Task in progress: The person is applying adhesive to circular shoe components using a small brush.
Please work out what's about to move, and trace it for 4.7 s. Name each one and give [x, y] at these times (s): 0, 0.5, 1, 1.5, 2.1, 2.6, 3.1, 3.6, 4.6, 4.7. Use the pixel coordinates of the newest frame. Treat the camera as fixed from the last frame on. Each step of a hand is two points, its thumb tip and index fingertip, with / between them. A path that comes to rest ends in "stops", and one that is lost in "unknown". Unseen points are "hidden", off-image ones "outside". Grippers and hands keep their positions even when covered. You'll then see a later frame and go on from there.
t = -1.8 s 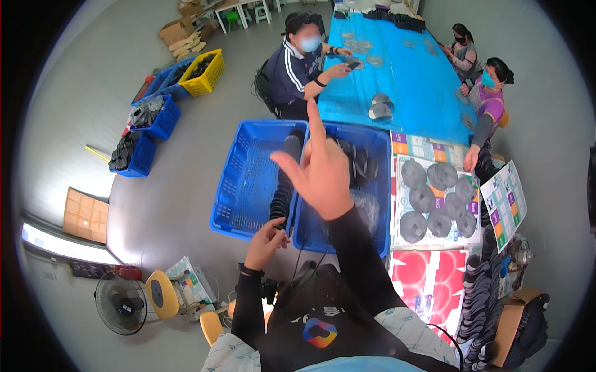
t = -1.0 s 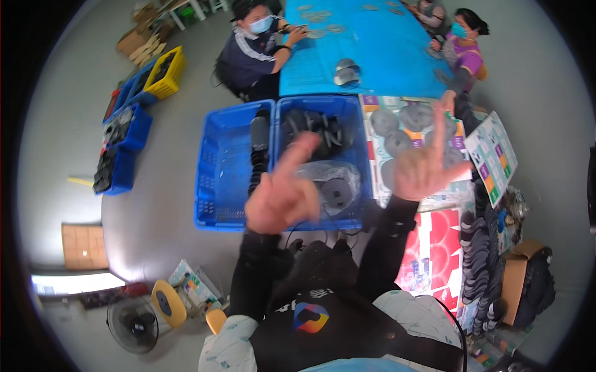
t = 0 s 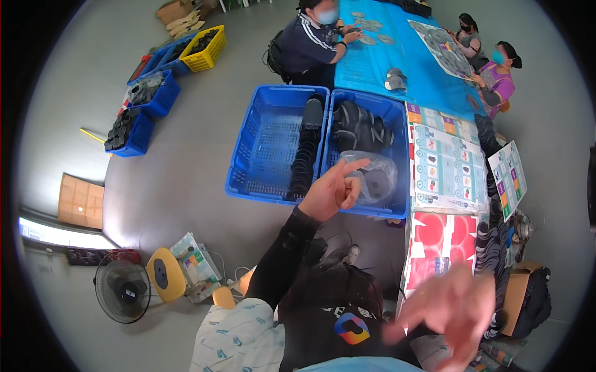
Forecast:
left hand: [340, 159]/[368, 163] [324, 170]/[349, 173] [321, 168]/[344, 170] [331, 165]/[352, 167] [353, 177]/[365, 163] [392, 192]/[409, 151] [450, 104]/[268, 7] [509, 70]/[467, 26] [376, 195]/[375, 189] [386, 187]/[386, 179]
right hand: [458, 371]/[445, 327] [447, 346]/[452, 309] [375, 235]/[375, 207] [385, 226]/[381, 205] [458, 207]/[454, 158] [555, 206]/[517, 146] [404, 137]/[452, 123] [407, 107]/[471, 89] [371, 246]/[358, 226] [381, 183]/[370, 137]

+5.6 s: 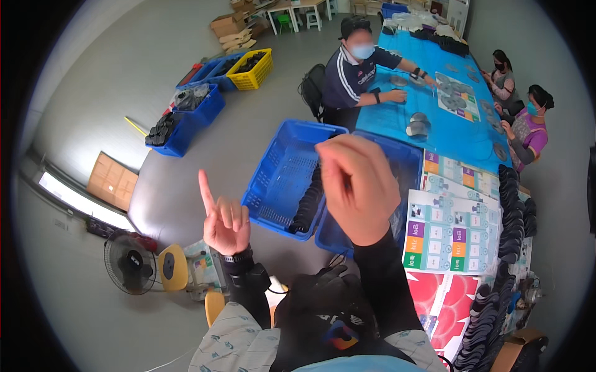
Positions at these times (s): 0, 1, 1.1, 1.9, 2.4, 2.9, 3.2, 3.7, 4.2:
stack of dark gray round shoe pieces: [374, 235] [374, 235] [374, 235] [374, 235] [374, 235] [374, 235] [379, 237] [370, 241] [367, 308]
left hand: [211, 212]/[205, 171] [315, 280]/[311, 280] [331, 269]/[327, 270] [367, 180]/[382, 170] [360, 245]/[360, 243] [356, 230]/[353, 219] [360, 237]/[357, 225] [360, 235]/[368, 221] [357, 289]/[365, 284]
right hand: [315, 152]/[324, 137] [356, 243]/[358, 268] [386, 215]/[378, 238] [514, 261]/[491, 204] [450, 239]/[461, 233] [380, 294]/[387, 294] [382, 299]/[389, 301] [374, 291]/[396, 285] [381, 305]/[385, 304]

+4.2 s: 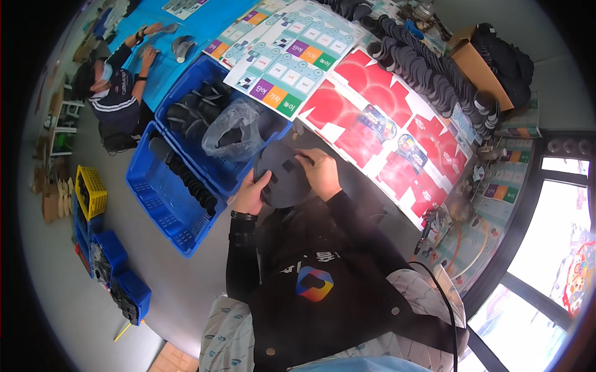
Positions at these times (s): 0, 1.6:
stack of dark gray round shoe pieces: [283, 174] [235, 177]
left hand: [269, 174]/[271, 162] [232, 176]/[230, 170]
right hand: [297, 156]/[301, 151] [289, 97]/[296, 76]

